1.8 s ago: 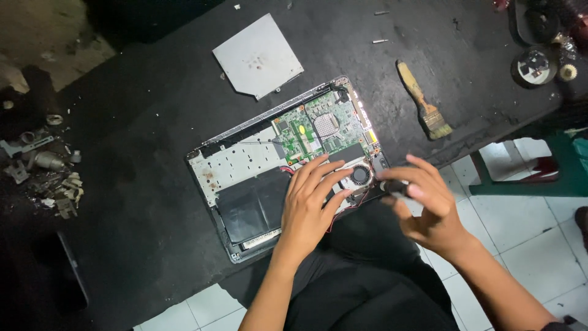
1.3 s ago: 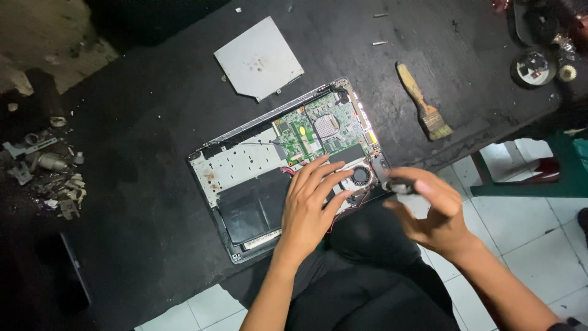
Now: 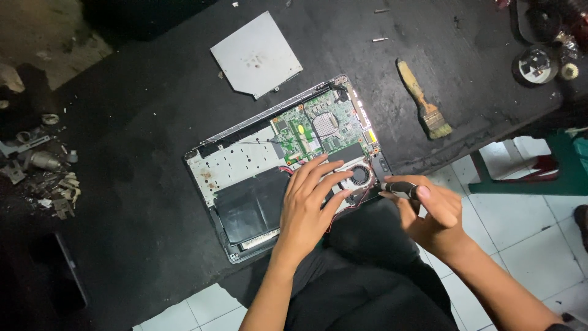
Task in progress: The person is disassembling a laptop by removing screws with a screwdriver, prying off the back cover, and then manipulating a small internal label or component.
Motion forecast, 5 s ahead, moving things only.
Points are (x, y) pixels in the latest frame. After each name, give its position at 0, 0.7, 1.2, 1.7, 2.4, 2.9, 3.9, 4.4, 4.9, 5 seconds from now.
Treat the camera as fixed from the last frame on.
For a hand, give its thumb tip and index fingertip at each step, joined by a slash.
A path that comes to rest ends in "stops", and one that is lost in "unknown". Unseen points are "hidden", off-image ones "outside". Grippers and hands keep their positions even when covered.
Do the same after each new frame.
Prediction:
black and white screwdriver: (401, 189) (410, 233) (395, 225) (407, 227) (412, 278) (412, 278) (390, 197) (376, 200) (361, 208) (357, 203)
left hand: (348, 190)/(352, 173) (340, 175)/(344, 154) (298, 67)/(290, 66) (307, 76)/(308, 75) (309, 235)/(322, 230) (316, 236)/(329, 232) (338, 183)/(334, 162) stops
right hand: (388, 184)/(418, 190) (407, 239)/(423, 208) (391, 230)/(402, 200) (401, 231)/(429, 205) (371, 287)/(367, 247) (371, 285)/(377, 244) (373, 201)/(409, 197) (367, 201)/(390, 207) (345, 209)/(366, 214) (345, 215)/(358, 203)

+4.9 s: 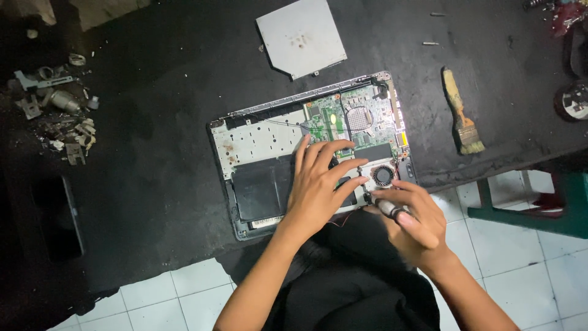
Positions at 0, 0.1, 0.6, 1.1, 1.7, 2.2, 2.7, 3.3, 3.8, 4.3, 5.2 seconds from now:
black and white screwdriver: (390, 209) (388, 203) (395, 207) (392, 201) (395, 208) (398, 206) (397, 250) (391, 238) stops
left hand: (364, 178)/(366, 162) (364, 178)/(366, 162) (365, 179)/(367, 163) (366, 180)/(367, 163) (367, 180)/(367, 163) (370, 181)/(369, 161) (303, 174)/(307, 162) (323, 146)/(319, 144) (320, 147)/(316, 145) (320, 143)/(314, 144) (313, 152)/(314, 140)
right hand: (369, 207)/(399, 215) (369, 212)/(394, 203) (375, 212)/(410, 210) (375, 206)/(407, 195) (385, 209)/(402, 209) (386, 206)/(411, 205) (390, 250)/(402, 225) (382, 239)/(394, 217) stops

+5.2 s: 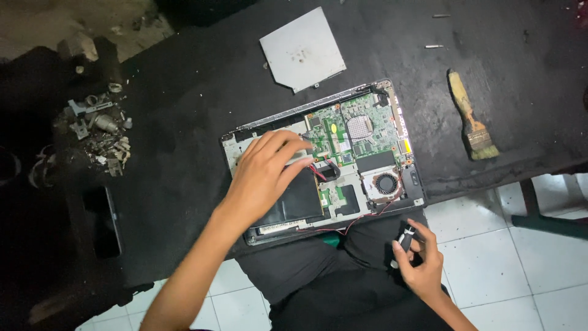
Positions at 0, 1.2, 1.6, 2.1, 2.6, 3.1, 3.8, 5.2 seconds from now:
black and white screwdriver: (403, 244) (403, 243) (401, 242) (418, 241) (500, 163) (434, 101) (421, 114) (421, 114)
left hand: (309, 162)/(311, 150) (315, 230)/(296, 186) (315, 237)/(302, 189) (315, 235)/(298, 187) (303, 231)/(288, 187) (304, 231)/(293, 186) (308, 234)/(295, 193) (352, 252)/(338, 230)
right hand: (396, 245)/(410, 222) (396, 246)/(409, 222) (395, 243)/(407, 221) (411, 240)/(425, 218) (487, 165)/(545, 127) (418, 125)/(431, 73) outside unknown

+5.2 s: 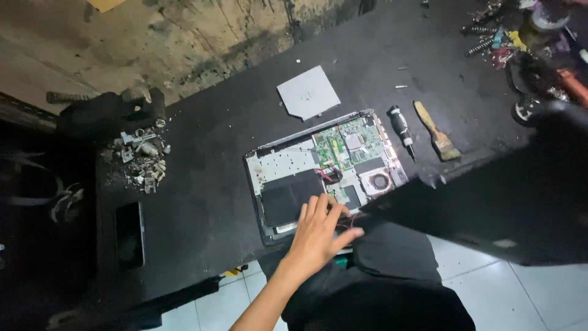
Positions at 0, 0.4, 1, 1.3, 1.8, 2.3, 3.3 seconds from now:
black laptop back cover: hidden hidden (409, 216) (379, 199) (335, 173) (330, 171) (326, 170)
left hand: (359, 229)/(346, 215) (339, 194)/(336, 195) (329, 194)/(330, 176) (293, 192)/(301, 175) (256, 242)/(251, 226) (265, 233)/(257, 225) (268, 238)/(263, 232)

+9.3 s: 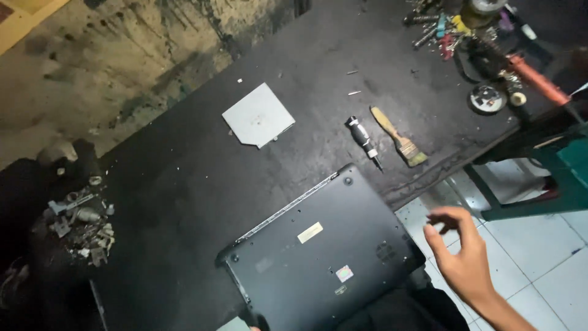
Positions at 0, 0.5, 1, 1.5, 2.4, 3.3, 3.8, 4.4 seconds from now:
black and white screwdriver: (363, 140) (363, 140) (363, 140) (363, 140) (358, 136) (344, 104) (339, 108) (337, 119)
black laptop back cover: hidden (317, 244) (316, 232) (302, 213) stops
laptop body: hidden (317, 244) (316, 232) (302, 213) stops
right hand: (428, 228)/(433, 215) (399, 240)/(388, 247) (337, 270)/(335, 303) (324, 292)/(306, 253) (354, 148)/(354, 124) (339, 116)/(352, 85) (324, 125)/(340, 93) (321, 126)/(343, 99)

